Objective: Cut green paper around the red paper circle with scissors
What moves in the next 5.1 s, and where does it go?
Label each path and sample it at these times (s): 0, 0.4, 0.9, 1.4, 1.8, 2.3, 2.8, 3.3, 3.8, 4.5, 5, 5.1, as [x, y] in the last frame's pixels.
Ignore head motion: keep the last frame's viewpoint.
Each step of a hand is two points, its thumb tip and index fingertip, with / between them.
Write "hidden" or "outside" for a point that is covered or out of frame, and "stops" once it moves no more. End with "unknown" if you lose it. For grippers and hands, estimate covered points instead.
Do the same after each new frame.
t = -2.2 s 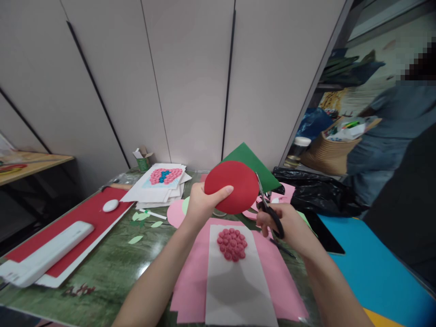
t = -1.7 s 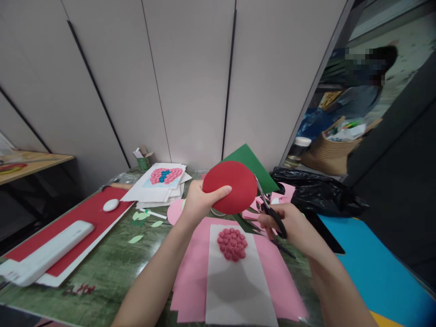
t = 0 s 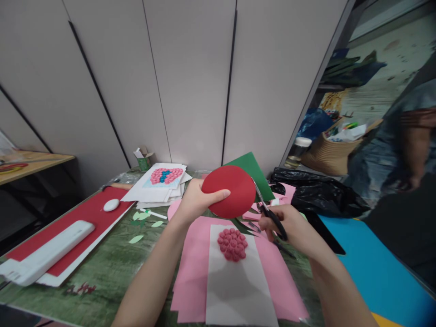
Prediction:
red paper circle: [229, 192] [229, 194] [226, 194] [226, 195] [225, 195] [236, 214] [242, 223] [244, 200] [220, 178] [227, 183] stops
black-handled scissors: [266, 211] [264, 210] [264, 212] [265, 213] [266, 213] [314, 200] [289, 204] [302, 200] [273, 216] [262, 211] stops
green paper piece with cut-out: [253, 170] [253, 172] [253, 174] [251, 176] [252, 177] [267, 211] [270, 232] [276, 207] [251, 177] [260, 176] stops
left hand: [229, 192]/[225, 193] [229, 194]/[225, 197] [227, 195]/[222, 197] [225, 197]/[222, 198] [224, 196]/[221, 197] [234, 215]/[229, 216] [241, 224]/[240, 223] [243, 197]/[241, 198] [218, 177]/[217, 172] [225, 182]/[223, 177] stops
right hand: [258, 219]/[268, 236] [256, 220]/[264, 234] [255, 221]/[266, 236] [255, 223]/[266, 235] [258, 224]/[266, 236] [289, 211]/[279, 200] [261, 211]/[259, 205] [271, 196]/[270, 188] [261, 224]/[259, 233] [254, 214]/[252, 231] [250, 213]/[249, 226] [249, 213]/[249, 225]

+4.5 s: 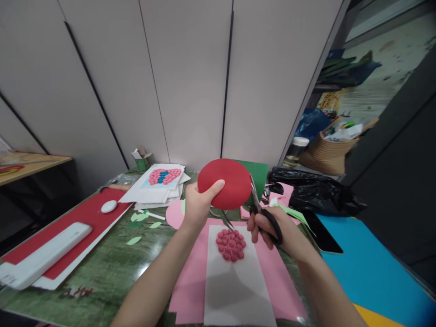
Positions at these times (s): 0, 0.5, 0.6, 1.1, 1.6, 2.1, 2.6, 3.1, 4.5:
green paper piece with cut-out: [257, 176] [259, 175] [259, 175] [259, 175] [260, 176] [262, 177] [260, 178] [259, 179] [260, 187]
left hand: [222, 182]/[220, 177] [223, 183]/[221, 179] [222, 183]/[221, 179] [222, 183]/[221, 180] [223, 184]/[222, 181] [224, 184]/[223, 182] [223, 183]/[222, 182] [221, 183]/[220, 181] [224, 186]/[222, 188]
right hand: [252, 214]/[250, 231] [247, 213]/[247, 226] [247, 213]/[247, 226] [247, 213]/[247, 227] [247, 214]/[247, 227] [250, 214]/[252, 229] [249, 214]/[250, 228] [248, 215]/[254, 231] [252, 219]/[260, 234]

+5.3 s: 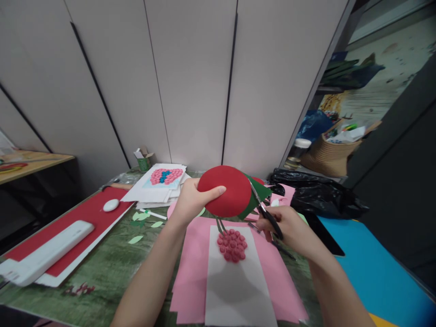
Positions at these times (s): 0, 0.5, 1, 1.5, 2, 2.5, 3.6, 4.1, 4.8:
red paper circle: [224, 191] [227, 195] [224, 196] [227, 202] [227, 202] [228, 203] [227, 208] [229, 212] [224, 192]
black-handled scissors: [263, 211] [264, 213] [264, 214] [266, 217] [267, 217] [268, 218] [267, 219] [268, 220] [272, 201]
green paper piece with cut-out: [258, 194] [256, 202] [253, 205] [252, 213] [252, 214] [254, 216] [253, 216] [254, 220] [199, 265]
left hand: [224, 189]/[221, 189] [227, 192]/[222, 196] [224, 193]/[222, 194] [227, 197]/[221, 203] [228, 198]/[223, 202] [228, 199]/[224, 202] [228, 204]/[224, 207] [229, 208]/[224, 209] [225, 189]/[223, 189]
right hand: [254, 219]/[267, 237] [260, 224]/[267, 238] [257, 223]/[269, 239] [257, 225]/[268, 241] [257, 225]/[266, 238] [260, 225]/[268, 238] [262, 229]/[270, 241] [261, 230]/[269, 242] [261, 207]/[261, 215]

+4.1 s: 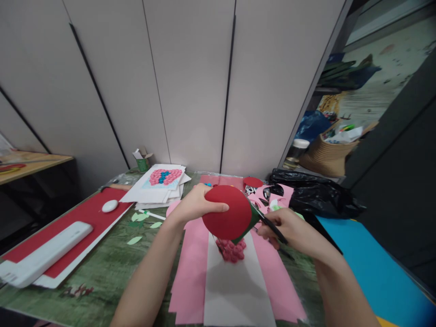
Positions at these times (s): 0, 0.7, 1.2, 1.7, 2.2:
red paper circle: [227, 212] [222, 192] [191, 167] [189, 166] [188, 165]
black-handled scissors: [265, 220] [270, 201] [213, 246] [202, 260] [265, 197]
green paper piece with cut-out: [252, 220] [197, 265] [197, 265] [191, 272] [253, 193]
left hand: [227, 208]/[222, 210] [223, 189]/[221, 189] [189, 164]/[188, 158] [186, 163]/[184, 157] [185, 163]/[186, 157]
right hand: [258, 229]/[267, 242] [258, 207]/[259, 215] [211, 267]/[216, 247] [209, 272]/[204, 258] [269, 200]/[270, 196]

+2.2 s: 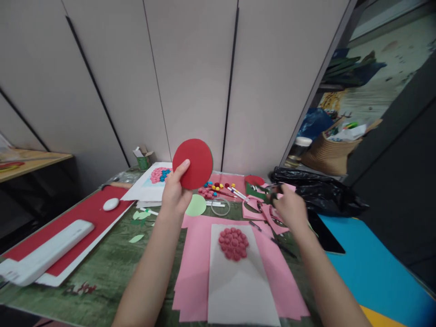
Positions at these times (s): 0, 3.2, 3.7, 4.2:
red paper circle: [193, 163] [191, 226] stops
black-handled scissors: [271, 195] [288, 265] stops
green paper piece with cut-out: [259, 192] [298, 208] stops
blue paper sheet: [378, 270] hidden [372, 259] [389, 255]
yellow paper sheet: [378, 319] hidden outside outside
left hand: [190, 161]/[190, 154] outside [370, 317]/[385, 300] [368, 283]/[354, 256]

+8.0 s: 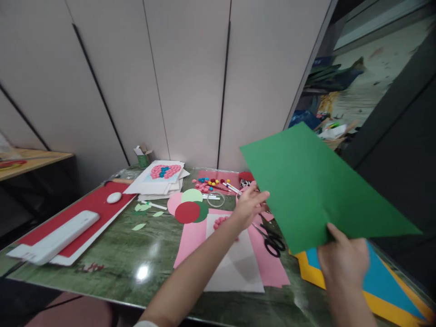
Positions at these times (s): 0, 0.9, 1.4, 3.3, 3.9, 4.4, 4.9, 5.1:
green paper sheet: [317, 189] [215, 193] [164, 167] [200, 165] stops
green paper sheet: [317, 189] [218, 194] [253, 177] [248, 195] [237, 193] [238, 195] stops
left hand: [266, 190]/[264, 189] [192, 195]/[193, 189] [156, 180]/[156, 175] unknown
right hand: [331, 221]/[343, 205] [252, 204]/[249, 201] [269, 191]/[269, 193] [266, 174]/[274, 164] [259, 179]/[261, 164] [267, 177]/[272, 173] [271, 177]/[278, 172] [270, 176]/[276, 170]

